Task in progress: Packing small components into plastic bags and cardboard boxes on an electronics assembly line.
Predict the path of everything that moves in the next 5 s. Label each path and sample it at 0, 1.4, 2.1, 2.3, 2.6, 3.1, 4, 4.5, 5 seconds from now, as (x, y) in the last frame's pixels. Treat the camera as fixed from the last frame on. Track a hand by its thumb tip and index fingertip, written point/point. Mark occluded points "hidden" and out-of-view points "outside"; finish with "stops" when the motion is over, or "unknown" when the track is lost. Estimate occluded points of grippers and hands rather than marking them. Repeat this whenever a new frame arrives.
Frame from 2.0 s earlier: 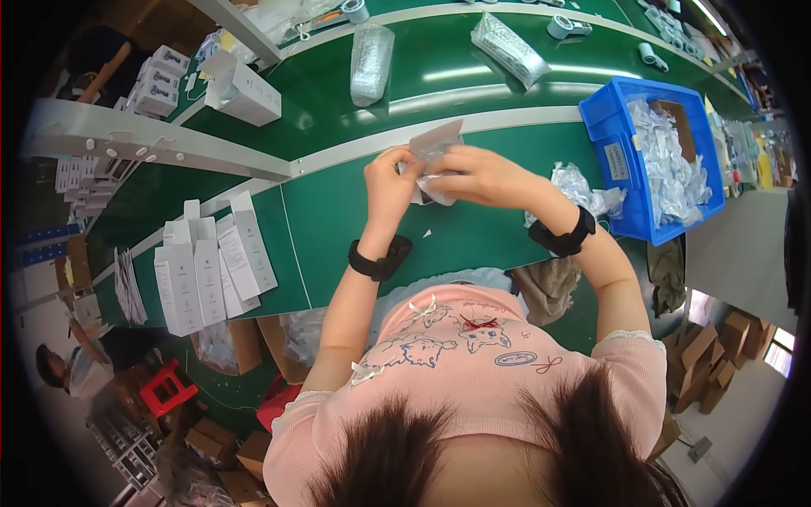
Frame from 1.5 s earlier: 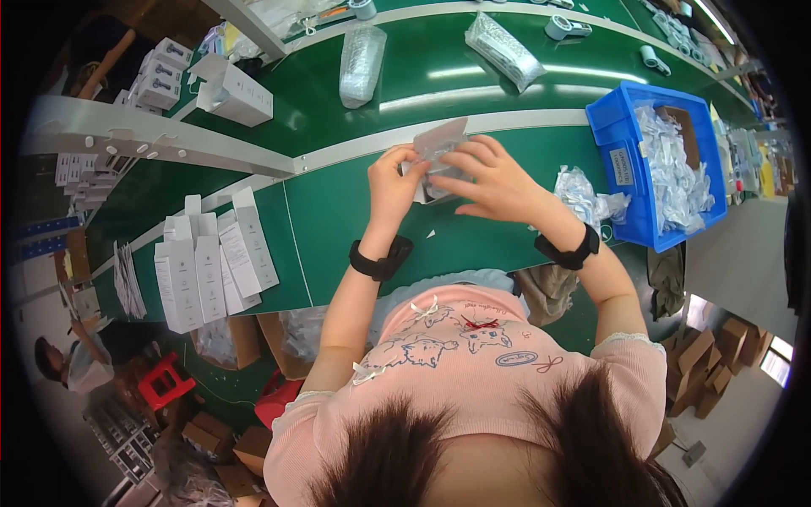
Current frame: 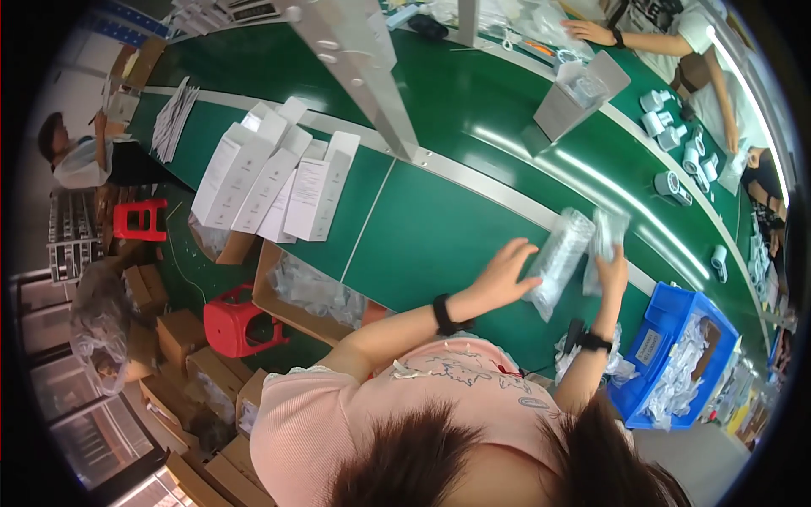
white cardboard box: (319, 190) (391, 242) (479, 209) (499, 215) (498, 212) (482, 224) (514, 245) (507, 234) (507, 240)
bubble-wrapped handheld fan: (559, 260) (547, 255) (541, 254) (535, 254) (570, 250) (524, 210) (506, 235) (506, 226) (506, 236)
bubble-wrapped handheld fan: (606, 250) (581, 296) stops
small plastic accessory bag: hidden hidden hidden hidden hidden hidden (599, 326) (518, 257) (493, 258)
left hand: (533, 273)/(531, 242) (201, 163)/(207, 160) (476, 240)/(459, 160) (487, 242)/(492, 184) (491, 250)/(471, 197) (493, 251)/(456, 204) (494, 264)/(493, 237) (490, 226)/(481, 217) (468, 208)/(468, 197)
right hand: (596, 258)/(615, 244) (389, 243)/(427, 183) (545, 225)/(575, 216) (537, 232)/(563, 211) (595, 236)/(612, 220) (522, 236)/(558, 213) (607, 328)/(617, 325) (554, 270)/(554, 267) (503, 272)/(530, 232)

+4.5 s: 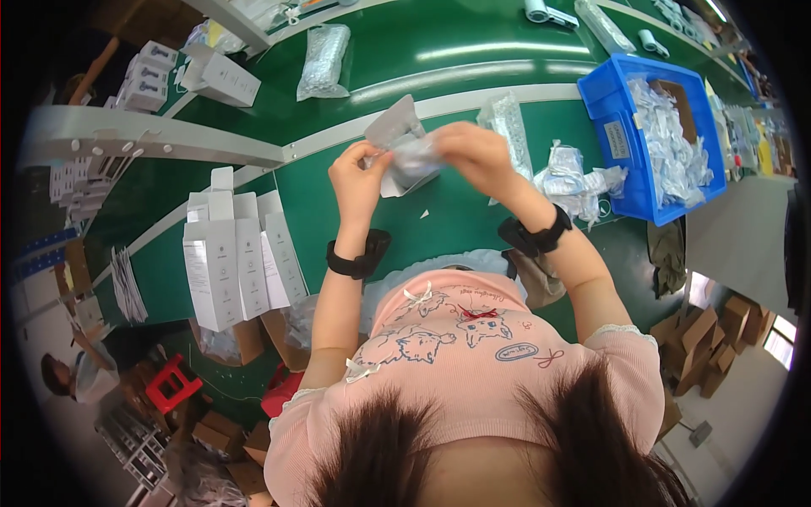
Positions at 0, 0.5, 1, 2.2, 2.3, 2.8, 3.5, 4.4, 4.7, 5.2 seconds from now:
white cardboard box: (399, 150) (399, 153) (379, 21) (315, 36) stops
white cardboard box: (218, 260) (218, 260) (236, 244) (306, 219) (310, 210) (420, 135) (407, 171) (400, 165) (395, 161) (386, 164)
bubble-wrapped handheld fan: (324, 61) (324, 61) (324, 61) (355, 129) (370, 130) (510, 99) (387, 190) (403, 164) (403, 151) (410, 164)
small plastic accessory bag: (414, 156) (409, 175) (392, 14) hidden hidden hidden hidden hidden hidden hidden
small plastic accessory bag: hidden hidden hidden hidden hidden hidden hidden (575, 143) (395, 184) (404, 178)
left hand: (388, 155)/(377, 156) (355, 158)/(349, 151) (248, 280)/(195, 250) (335, 243)/(286, 211) (337, 237)/(287, 204) (436, 169)/(398, 139) (429, 191)/(379, 152) (396, 174)/(387, 166) (384, 159)/(376, 156) (257, 246)/(217, 227)
right hand: (452, 142)/(446, 139) (427, 179)/(414, 133) (395, 29)/(402, 5) (342, 120)/(334, 88) (357, 121)/(350, 83) (555, 82)/(552, 58) (511, 153)/(510, 131) (579, 151)/(592, 143) (429, 188)/(414, 181) (415, 191)/(415, 114)

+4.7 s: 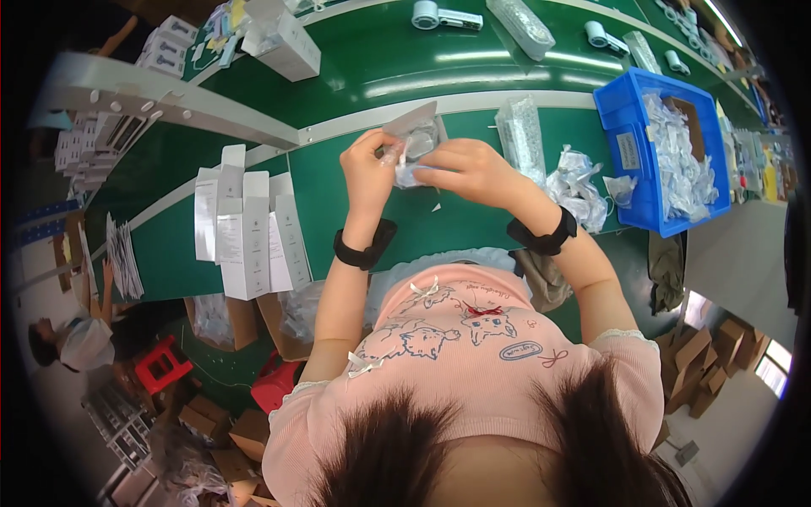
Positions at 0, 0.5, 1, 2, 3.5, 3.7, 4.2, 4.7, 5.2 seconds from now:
white cardboard box: (416, 146) (396, 144) (376, 2) (299, 51) stops
white cardboard box: (247, 243) (246, 234) (332, 193) (290, 207) (364, 181) (358, 181) (414, 143) (438, 140) (441, 138)
bubble-wrapped handheld fan: (419, 142) (420, 155) (415, 22) hidden hidden hidden hidden hidden hidden
bubble-wrapped handheld fan: hidden (319, 34) (319, 34) (347, 129) (471, 195) stops
bubble-wrapped handheld fan: (521, 25) (521, 25) (521, 25) (521, 25) (402, 105) (378, 110) (417, 131) (421, 142) (427, 142)
small plastic accessory bag: (620, 190) (620, 190) (620, 190) (620, 190) (620, 190) (620, 190) (620, 190) (616, 182) (592, 140)
left hand: (400, 147)/(393, 143) (262, 227)/(224, 204) (365, 227)/(320, 192) (308, 231)/(258, 209) (396, 182)/(350, 173) (398, 181)/(348, 177) (443, 168)/(393, 154) (437, 183)/(398, 146) (416, 157)/(409, 147)
right hand: (444, 179)/(431, 171) (429, 182)/(435, 107) (409, 52)/(435, 2) (367, 149)/(356, 140) (414, 100)/(462, 77) (374, 138)/(407, 98) (436, 166)/(437, 136) (609, 184)/(608, 170) (600, 146)/(604, 117)

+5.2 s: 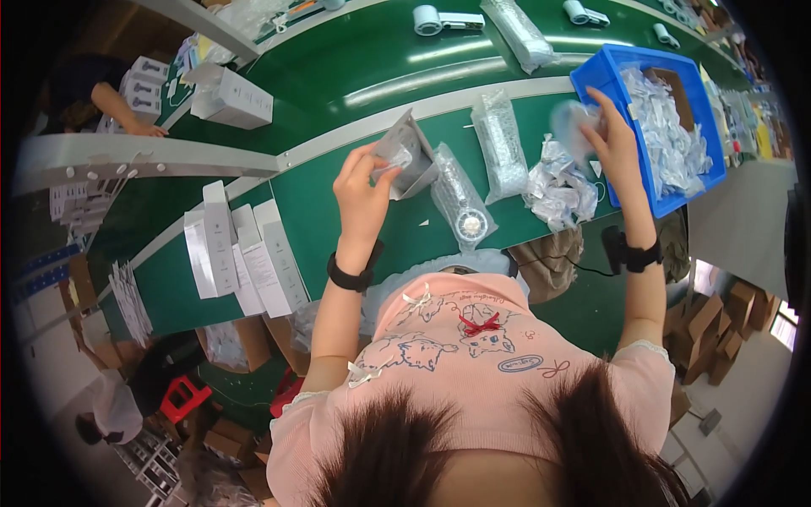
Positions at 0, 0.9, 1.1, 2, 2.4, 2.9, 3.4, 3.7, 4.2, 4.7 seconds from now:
white cardboard box: (405, 155) (373, 151) (322, 71) (221, 119) stops
white cardboard box: (279, 262) (279, 262) (278, 251) (325, 211) (317, 206) (354, 156) (348, 185) (349, 181) (380, 170) (375, 171)
bubble-wrapped handheld fan: (403, 152) (383, 150) (330, 75) hidden hidden hidden hidden hidden hidden hidden
bubble-wrapped handheld fan: (517, 32) (517, 32) (517, 32) (461, 37) (437, 55) (439, 74) (349, 163) (351, 182) (381, 170) (377, 161)
small plastic accessory bag: (574, 129) (378, 155) (320, 78) hidden hidden hidden hidden hidden hidden hidden
small plastic accessory bag: hidden hidden hidden hidden hidden hidden hidden hidden (560, 148) (531, 111)
left hand: (391, 170)/(383, 162) (292, 230)/(251, 218) (300, 256)/(264, 237) (341, 204)/(304, 180) (357, 200)/(316, 172) (394, 167)/(350, 157) (403, 183)/(354, 180) (387, 192)/(337, 192) (399, 188)/(358, 161) (367, 167)/(354, 167)
right hand: (584, 134)/(586, 103) (418, 178)/(410, 106) (362, 111)/(360, 45) (461, 39)/(457, 10) (435, 43)/(432, 8) (471, 48)/(453, 43) (372, 159)/(375, 121) (427, 172)/(415, 145) (564, 155)/(571, 138) (554, 113)/(554, 107)

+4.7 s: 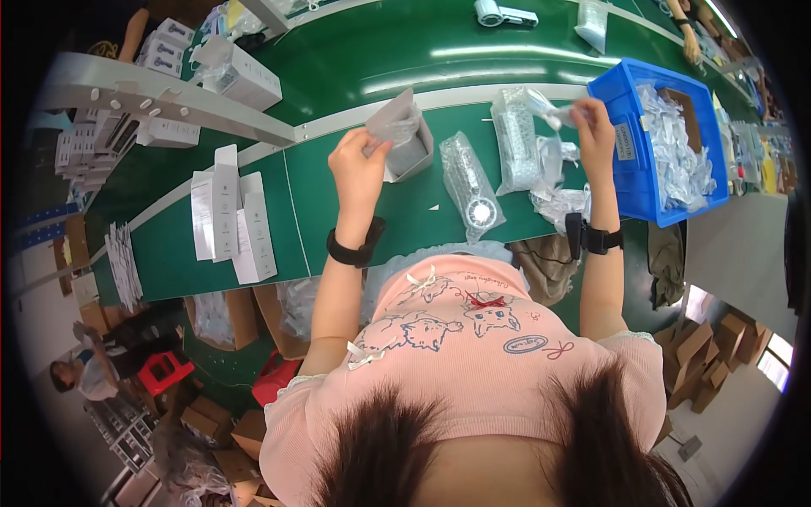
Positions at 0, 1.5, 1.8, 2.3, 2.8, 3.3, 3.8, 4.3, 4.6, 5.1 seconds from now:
white cardboard box: (402, 139) (379, 144) (330, 48) (262, 46) stops
white cardboard box: (215, 209) (217, 203) (230, 211) (377, 195) (382, 192) (381, 120) (374, 130) (379, 187) (365, 180) (433, 136)
bubble-wrapped handheld fan: (403, 133) (397, 145) (339, 55) hidden hidden hidden hidden hidden hidden hidden
bubble-wrapped handheld fan: (592, 23) (592, 23) (592, 23) (592, 23) (543, 23) (482, 35) (362, 53) (384, 174) (370, 163) (451, 132)
bubble-wrapped handheld fan: hidden hidden hidden hidden (323, 27) (323, 27) (323, 27) (317, 39) (368, 46) (596, 115)
small plastic accessory bag: (547, 110) (409, 141) hidden hidden hidden hidden hidden hidden hidden hidden
left hand: (387, 144)/(374, 143) (233, 206)/(192, 199) (254, 236)/(202, 224) (376, 216)/(337, 179) (382, 201)/(367, 167) (390, 142)/(353, 101) (401, 132)/(343, 114) (401, 199)/(356, 168) (386, 193)/(335, 173) (453, 166)/(408, 136)
right hand: (569, 114)/(570, 109) (417, 170)/(409, 104) (368, 95)/(371, 35) (373, 55)/(372, 11) (534, 18)/outside (474, 31)/(475, 4) (378, 70)/(397, 31) (318, 72)/(304, 50) (372, 74)/(364, 55) (586, 153)/(586, 139)

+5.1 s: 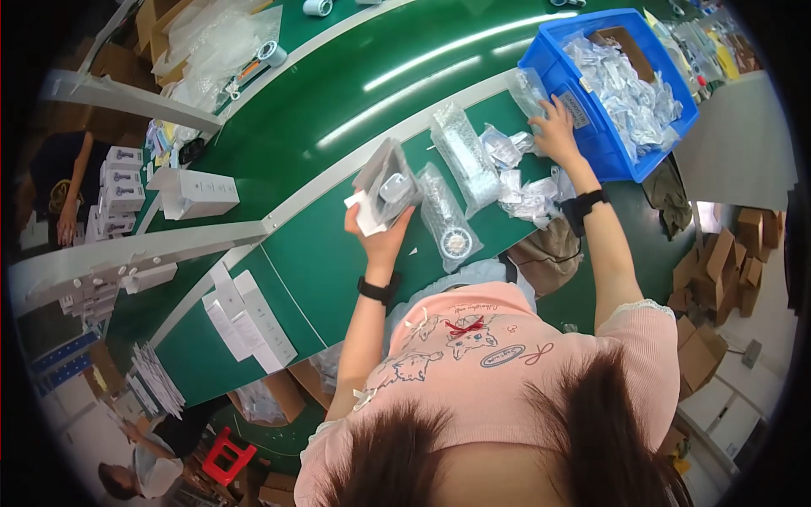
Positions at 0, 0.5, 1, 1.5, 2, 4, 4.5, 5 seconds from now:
white cardboard box: (384, 188) (365, 211) (366, 209) (370, 197) (378, 200) (220, 149) stops
bubble-wrapped handheld fan: (393, 186) (364, 235) hidden hidden hidden hidden hidden hidden
small plastic accessory bag: hidden (499, 121) (366, 237) (355, 210) (368, 223) hidden hidden hidden
left hand: (412, 210)/(358, 201) (384, 238)/(346, 218) (340, 210)/(331, 207) (344, 211)/(337, 208) (348, 212)/(343, 210) outside (269, 335)/(232, 339) (282, 324)/(251, 318)
right hand: (539, 136)/(533, 123) (496, 128)/(496, 114) (390, 224)/(371, 221) (387, 230)/(369, 223) (375, 234)/(367, 222) (316, 107)/(311, 69) (440, 171)/(438, 147) (459, 170)/(463, 139)

